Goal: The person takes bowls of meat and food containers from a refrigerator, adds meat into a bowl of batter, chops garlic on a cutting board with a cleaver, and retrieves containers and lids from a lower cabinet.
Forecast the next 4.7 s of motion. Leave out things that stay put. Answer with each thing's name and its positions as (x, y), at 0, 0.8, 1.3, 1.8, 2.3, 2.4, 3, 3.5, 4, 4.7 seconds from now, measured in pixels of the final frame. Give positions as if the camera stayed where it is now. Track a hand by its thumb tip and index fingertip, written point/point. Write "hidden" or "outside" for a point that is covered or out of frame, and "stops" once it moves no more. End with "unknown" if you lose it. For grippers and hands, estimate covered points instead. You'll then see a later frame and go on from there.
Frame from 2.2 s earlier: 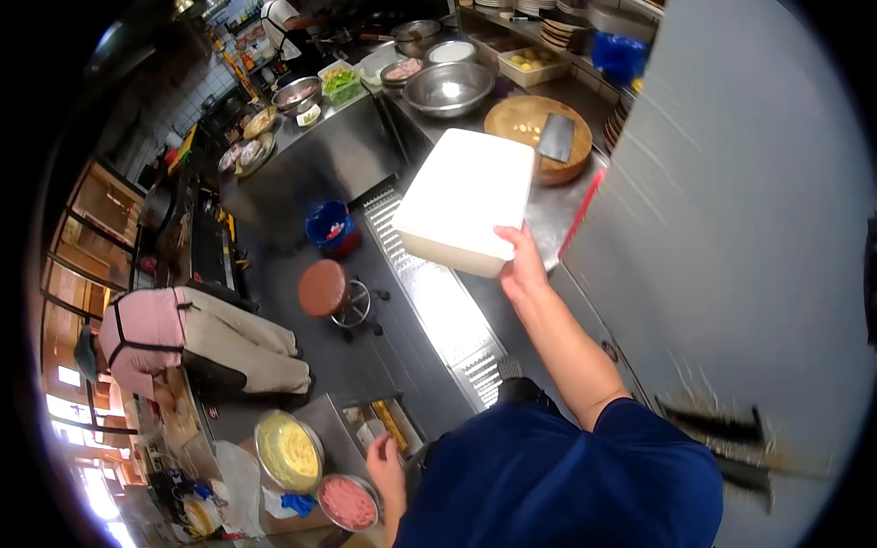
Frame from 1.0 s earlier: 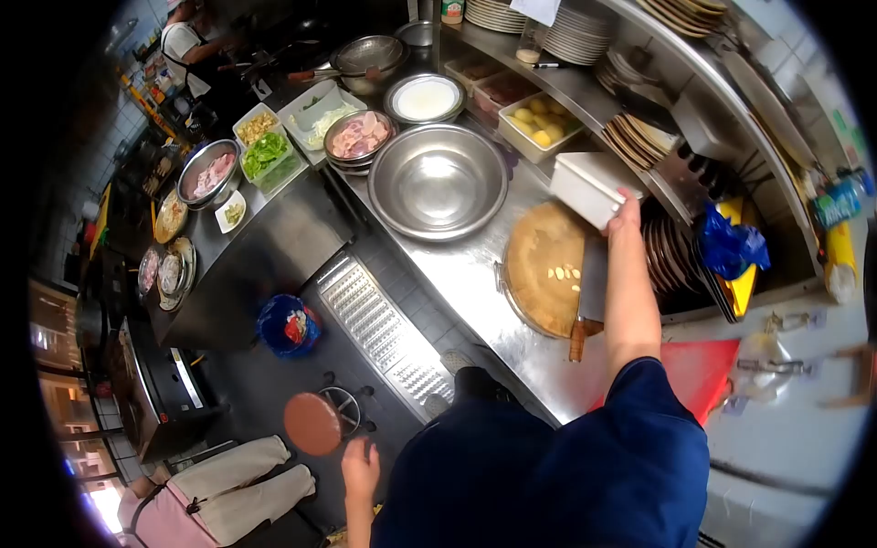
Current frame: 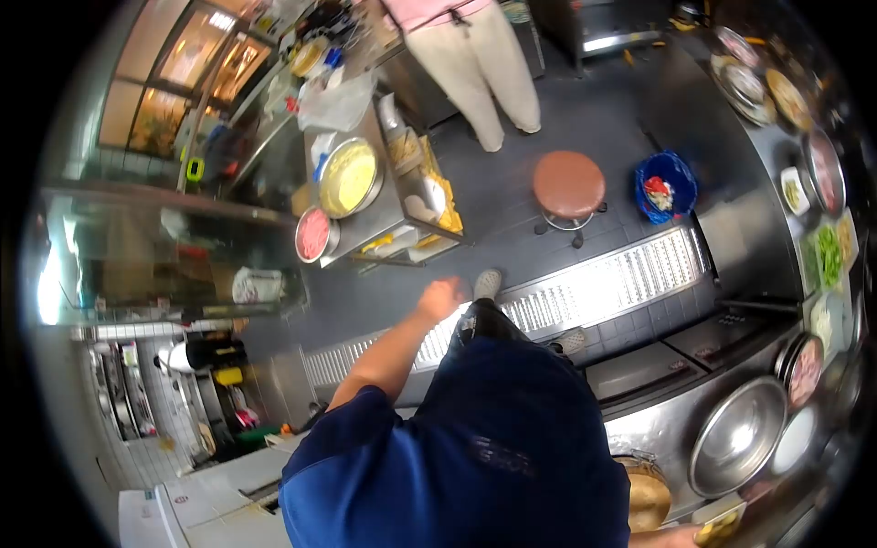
handful of raw meat strips: hidden hidden (318, 232) (298, 213) (341, 178) (341, 178) (341, 178) (351, 179) (467, 172) (715, 158)
steel bowl of yellow batter: (349, 178) (349, 178) (349, 178) (349, 178) (349, 178) (349, 178) (349, 178) (348, 176) (467, 163) (712, 157)
left hand: (460, 296)/(457, 280) (316, 238)/(308, 213) (315, 235)/(314, 219) (287, 213)/(286, 206) (321, 183)/(315, 170) (312, 191)/(309, 184) (306, 221)/(308, 224) (352, 211)/(358, 206) (439, 190)/(452, 192) (678, 154)/(680, 154)
right hand: (705, 533)/outside (560, 274)/(600, 266) (563, 249)/(596, 236) (579, 289)/(611, 282) (573, 299)/(605, 292) (568, 300)/(601, 293) (549, 269)/(578, 254) (520, 288)/(555, 276) (609, 348)/(638, 355) (686, 341)/(693, 352)

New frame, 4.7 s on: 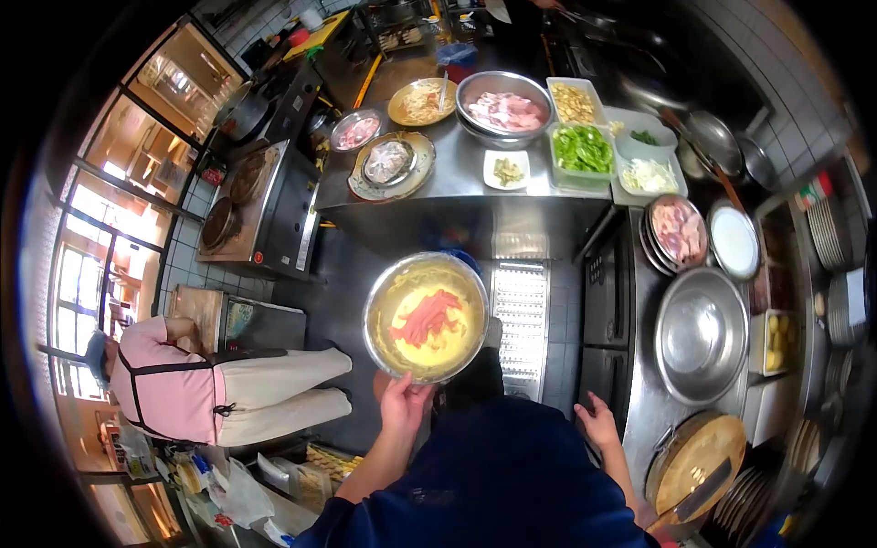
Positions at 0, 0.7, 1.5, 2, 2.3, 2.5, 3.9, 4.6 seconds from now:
handful of raw meat strips: (428, 316) (343, 263) (346, 276) (355, 298) (342, 282) (337, 276) (437, 162) (444, 158)
steel bowl of yellow batter: (426, 316) (343, 267) (340, 279) (349, 303) (338, 288) (334, 283) (435, 164) (438, 161)
small steel bowl of meat pieces: (356, 132) (356, 132) (357, 127) (357, 112) stops
scalloped ceramic bowl holding a wrapped dish: (392, 164) (392, 164) (392, 164) (392, 164) (392, 164) (389, 164) (356, 166) (356, 166)
small white square dish of pickles: (507, 170) (507, 170) (507, 170) (507, 170) (507, 170) (507, 170) (502, 168) (572, 157)
left hand: (407, 376)/(409, 362) (340, 313)/(340, 306) (369, 310)/(373, 318) (383, 341)/(384, 340) (365, 326)/(367, 325) (358, 322)/(359, 321) (418, 198)/(420, 193) (410, 190)/(420, 192)
right hand: (577, 408)/(592, 393) (453, 196)/(460, 189) (346, 139)/(347, 142) (337, 120)/(341, 118) (424, 153)/(431, 154) (424, 164)/(428, 163) (519, 173)/(525, 174) (596, 163)/(589, 164)

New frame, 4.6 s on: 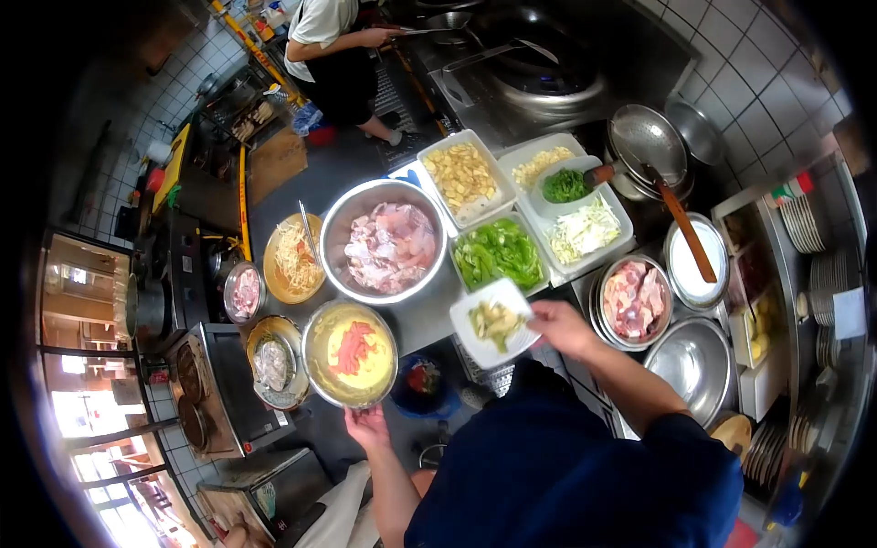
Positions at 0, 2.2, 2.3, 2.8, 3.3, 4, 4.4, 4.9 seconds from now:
small white square dish of pickles: (495, 323) (457, 151) stops
left hand: (344, 406)/(353, 394) (362, 403)/(371, 388) (378, 405)/(387, 396) (552, 397)/(546, 387) (578, 426)/(564, 408) (526, 442)/(513, 426) (449, 365)/(444, 353) (410, 336)/(415, 330)
right hand: (526, 322)/(517, 317) (581, 468)/(573, 467) (599, 476)/(595, 469) unknown

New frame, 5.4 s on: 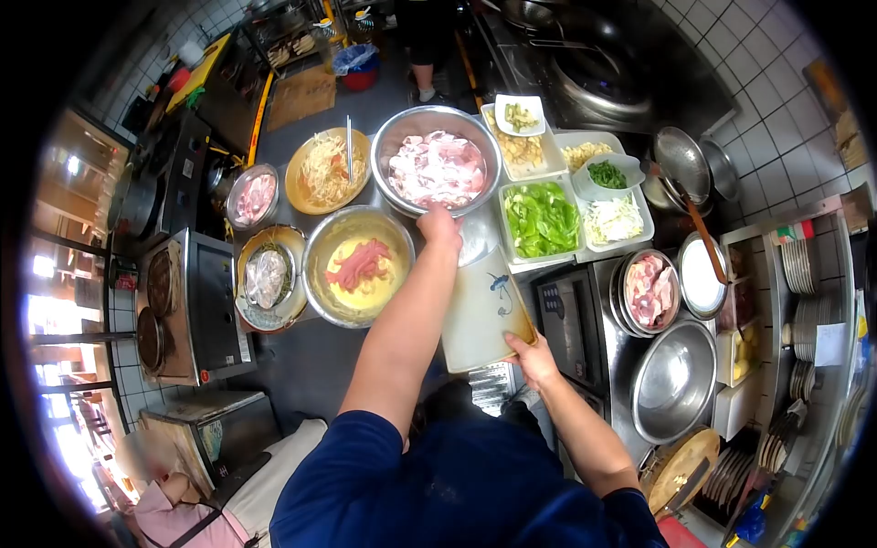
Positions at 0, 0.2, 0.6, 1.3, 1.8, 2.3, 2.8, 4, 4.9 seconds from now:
rectangular ceramic plate with blue motif: (485, 312) (478, 297) (471, 260) (460, 253) stops
left hand: (429, 198)/(437, 201) (429, 187)/(437, 189) (429, 191)/(427, 202) (317, 332)/(319, 335) (273, 318)/(272, 320) (340, 369)/(346, 374) (432, 403)/(427, 395) (616, 506)/(619, 493) (667, 513)/(671, 505)
right hand: (507, 335)/(508, 324) (498, 324)/(499, 313) (489, 285)/(492, 283) (497, 305)/(503, 298) (556, 415)/(565, 409) (556, 432)/(548, 433) (536, 468)/(522, 463) (653, 519)/(659, 521) (666, 519)/(671, 521)

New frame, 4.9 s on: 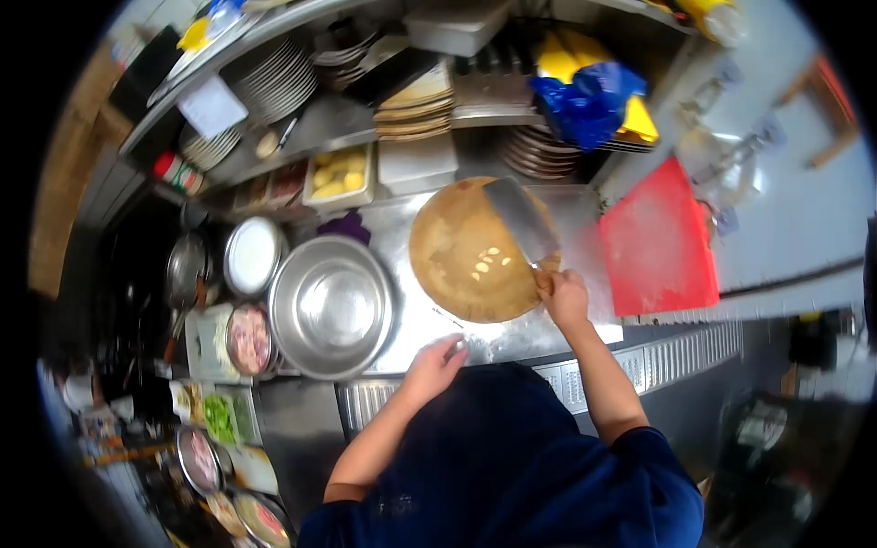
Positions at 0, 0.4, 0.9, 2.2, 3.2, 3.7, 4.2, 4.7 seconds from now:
left hand: (464, 354)/(461, 338) (441, 406)/(433, 400) (496, 500)/(493, 494) outside/(433, 545) outside outside outside outside
right hand: (542, 292)/(554, 279) (537, 337)/(533, 311) (436, 379)/(413, 368) (316, 531)/(302, 533) outside outside outside outside

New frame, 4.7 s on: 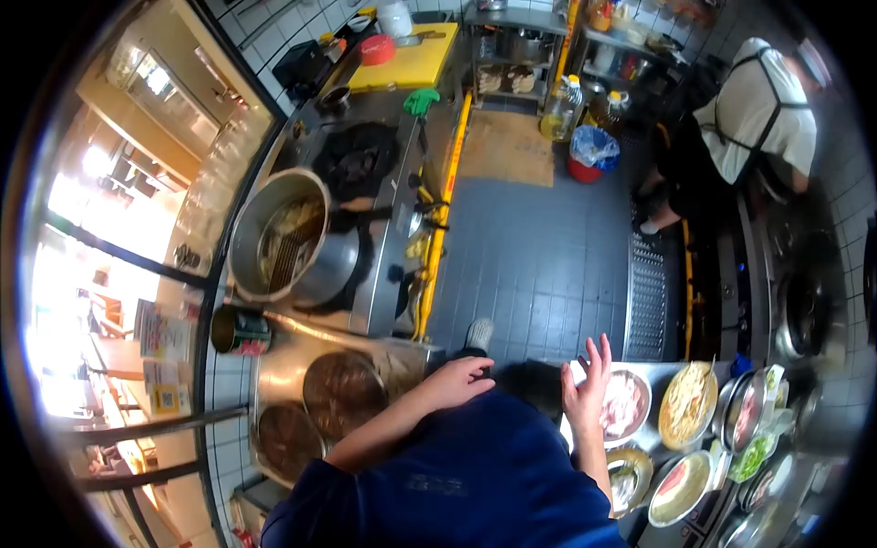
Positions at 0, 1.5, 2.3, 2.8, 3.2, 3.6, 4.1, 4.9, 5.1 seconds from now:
bagged stack of red lids: (377, 49) (377, 49) (375, 49) (412, 14) (499, 53) (487, 104) (486, 128) stops
bagged stack of white plastic containers: (395, 18) (395, 18) (393, 16) outside (545, 81) (517, 109) (502, 118) stops
left hand: (491, 381)/(493, 360) (417, 81)/(403, 83) (383, 48)/(381, 48) (407, 8)/(407, 7) (494, 52)/(491, 54) (488, 104)/(485, 106) (492, 132)/(487, 131) (506, 116)/(497, 108) (492, 124)/(485, 115)
right hand: (569, 364)/(591, 338) (518, 30)/(515, 21) outside outside (538, 63)/(541, 62) (520, 95)/(522, 95) (504, 109)/(503, 106) stops

